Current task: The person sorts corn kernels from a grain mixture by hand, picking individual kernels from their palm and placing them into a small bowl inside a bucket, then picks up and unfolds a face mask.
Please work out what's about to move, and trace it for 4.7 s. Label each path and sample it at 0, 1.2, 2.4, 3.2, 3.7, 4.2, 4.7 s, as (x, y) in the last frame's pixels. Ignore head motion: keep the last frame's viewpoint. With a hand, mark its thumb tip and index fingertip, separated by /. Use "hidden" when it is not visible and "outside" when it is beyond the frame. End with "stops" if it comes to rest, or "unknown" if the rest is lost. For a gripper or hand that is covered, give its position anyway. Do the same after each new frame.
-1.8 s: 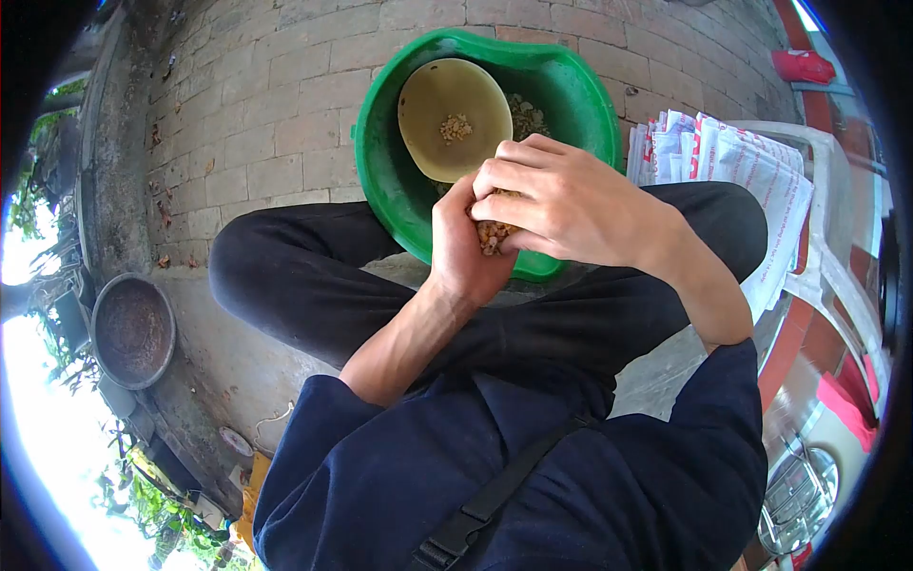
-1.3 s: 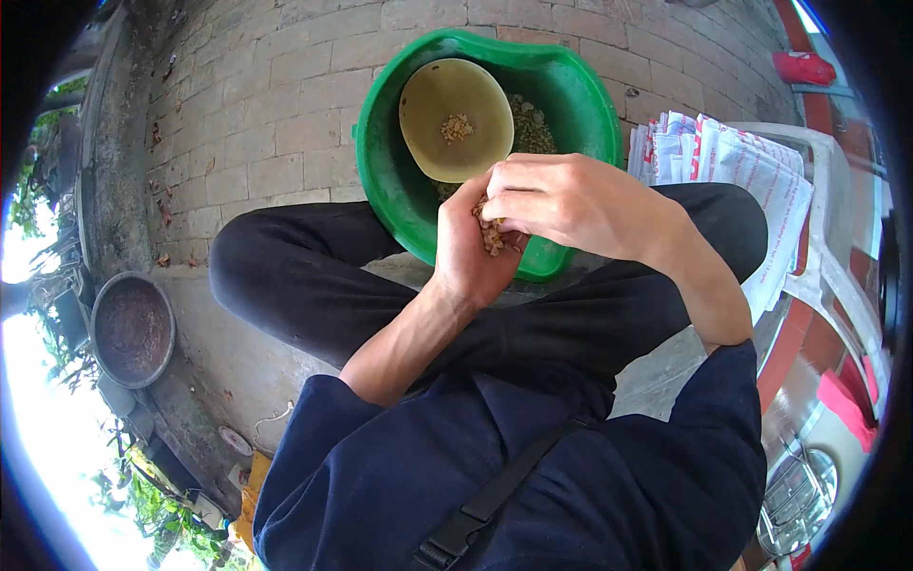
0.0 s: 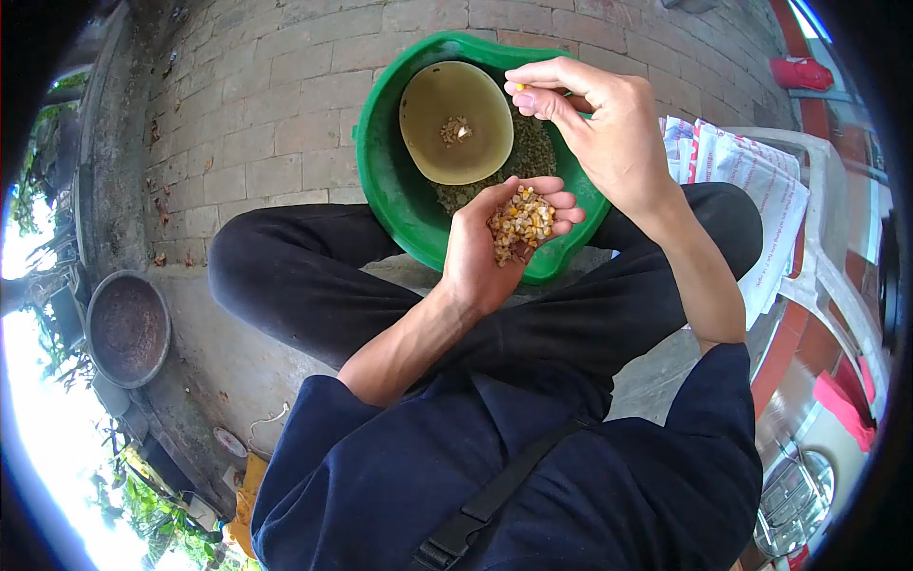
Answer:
handful of corn kernels and grain: (521, 224) (524, 226) (506, 237) (520, 223) hidden hidden hidden
left hand: (509, 179)/(557, 183) (512, 183)/(562, 188) (498, 185)/(518, 185) (510, 182)/(556, 186) unknown
right hand: (528, 93)/(517, 74) (521, 86)/(486, 68) (532, 227)/(517, 215) (530, 90)/(534, 81) (514, 93)/(516, 81) (512, 93)/(512, 76) (520, 87)/(504, 74)

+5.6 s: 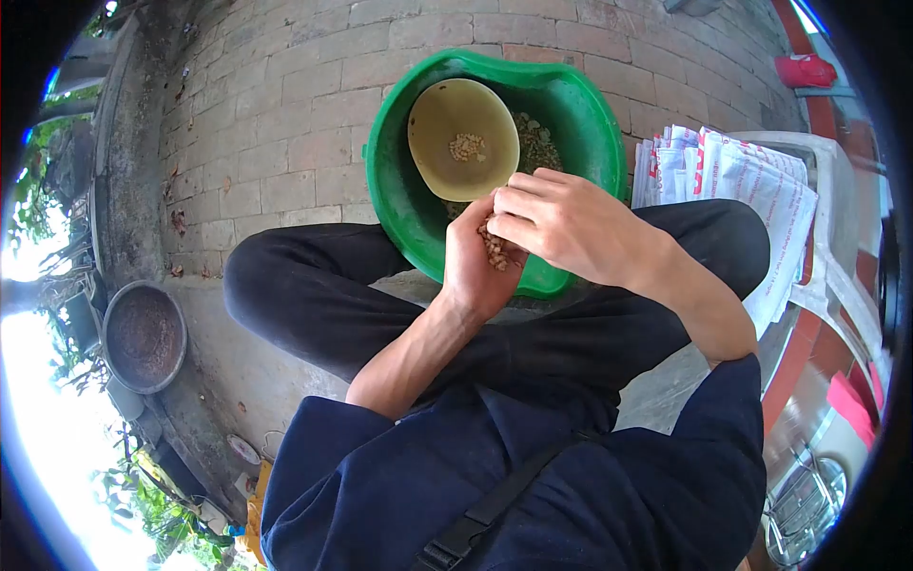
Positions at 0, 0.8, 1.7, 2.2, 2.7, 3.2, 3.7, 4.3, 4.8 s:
handful of corn kernels and grain: (495, 244) (520, 242) (520, 242) (508, 244) (497, 242) (500, 245) (515, 239) stops
left hand: (489, 193)/(510, 193) (512, 201)/(553, 202) (509, 202)/(552, 204) (498, 201)/(530, 196) (493, 199)/(512, 197) (496, 199)/(520, 196) (508, 203)/(548, 201) stops
right hand: (522, 235)/(511, 229) (526, 157)/(526, 144) (531, 132)/(520, 98) (523, 231)/(512, 204) (531, 245)/(514, 230) (531, 240)/(526, 231) (500, 160)/(507, 151) (500, 129)/(508, 122) (505, 129)/(492, 116)

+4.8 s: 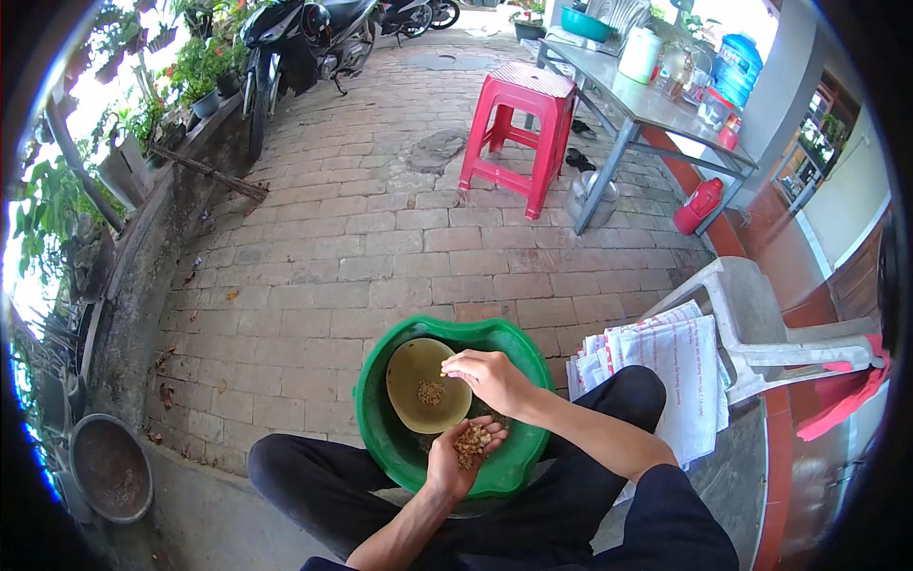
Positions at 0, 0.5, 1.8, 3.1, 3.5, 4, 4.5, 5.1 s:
left hand: (463, 422)/(490, 419) (463, 422)/(490, 419) (455, 423)/(464, 422) (464, 420)/(490, 417) (452, 419)/(474, 413) (447, 416)/(459, 414) (455, 423)/(465, 419) (460, 420)/(486, 419)
right hand: (456, 375)/(449, 368) (444, 377)/(431, 353) (470, 444)/(466, 440) (462, 372)/(459, 361) (467, 425)/(461, 412) (473, 440)/(466, 435) (475, 446)/(471, 438) (461, 385)/(460, 378)

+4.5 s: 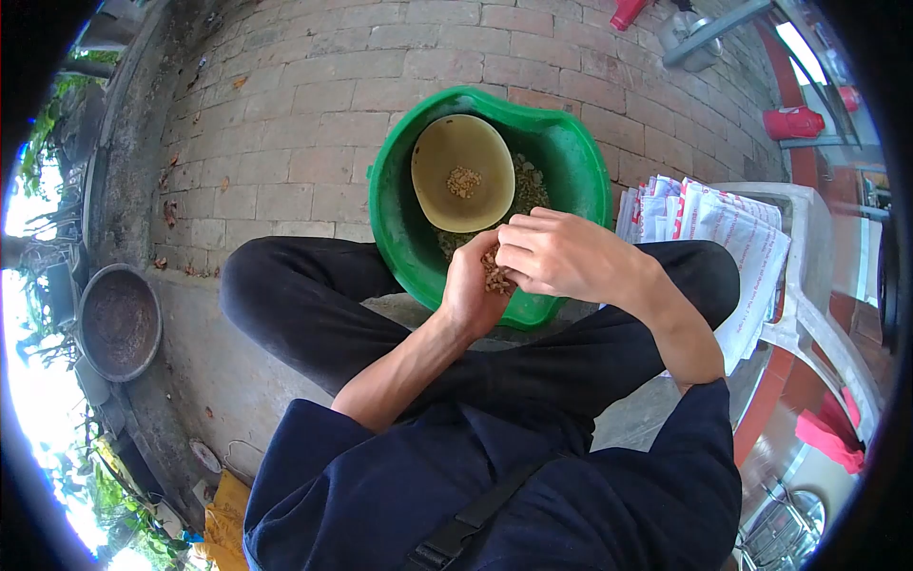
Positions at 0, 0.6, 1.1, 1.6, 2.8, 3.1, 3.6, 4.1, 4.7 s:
left hand: (496, 232)/(512, 231) (504, 230)/(539, 237) unknown
right hand: (518, 273)/(516, 262) (522, 182)/(522, 171) (528, 169)/(522, 156) (531, 165)/(527, 156) (514, 271)/(491, 242) (510, 263)/(497, 254) (518, 261)/(509, 253) (527, 171)/(525, 159) (534, 155)/(524, 147)

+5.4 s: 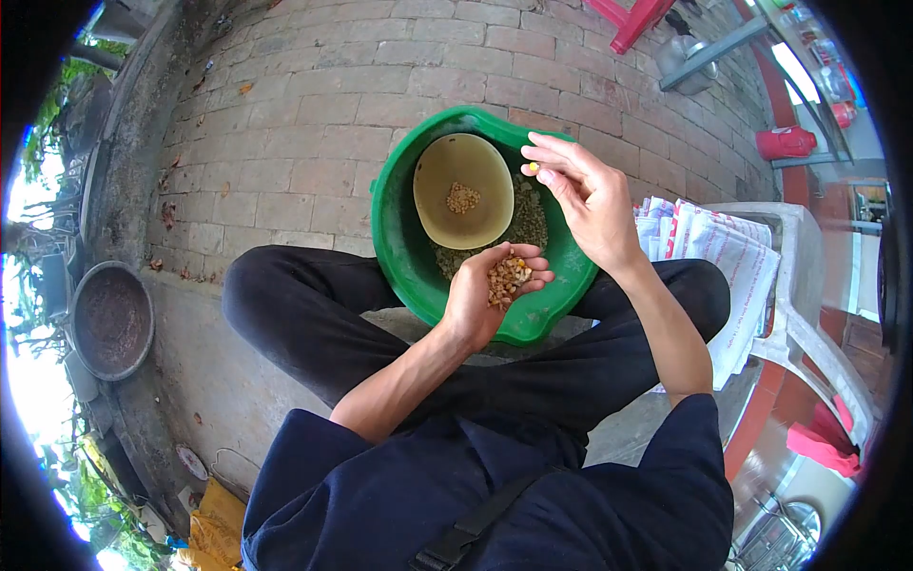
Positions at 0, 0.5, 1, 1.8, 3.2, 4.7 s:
right hand: (547, 170)/(535, 138) (539, 178)/(540, 137) (541, 174)/(532, 157) (509, 290)/(497, 278) (526, 215)/(507, 186) (498, 291)/(472, 270)

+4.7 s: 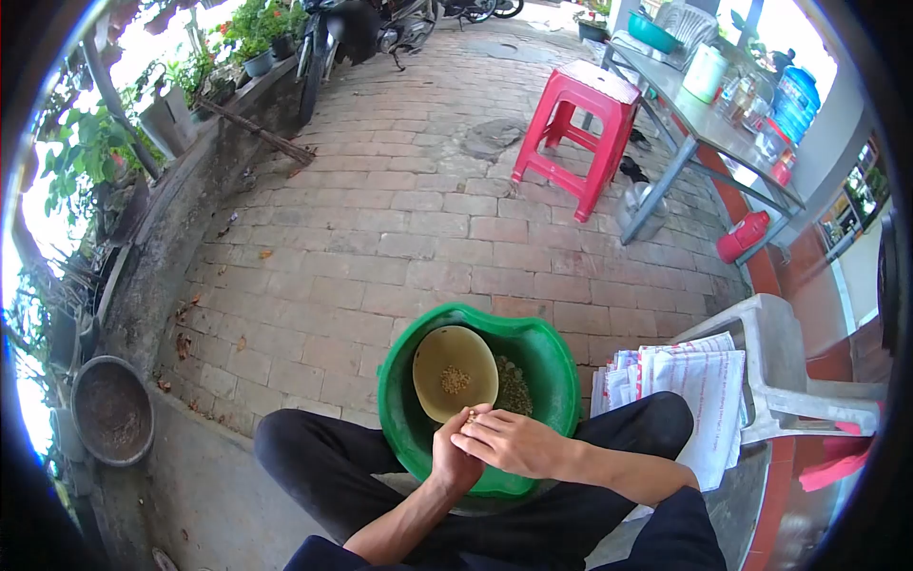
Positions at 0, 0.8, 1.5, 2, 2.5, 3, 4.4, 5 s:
left hand: (462, 410)/(482, 406) (479, 417)/(500, 415) (483, 420)/(508, 422) (485, 420)/(510, 424) (457, 420)/(471, 418) (468, 419)/(482, 422) (479, 421)/(500, 424) (464, 419)/(476, 418)
right hand: (481, 450)/(461, 436) (500, 424)/(484, 413) (500, 369)/(503, 361) (495, 353)/(491, 345) (461, 459)/(449, 441) (480, 447)/(474, 441) (493, 373)/(492, 366) (476, 459)/(478, 449)

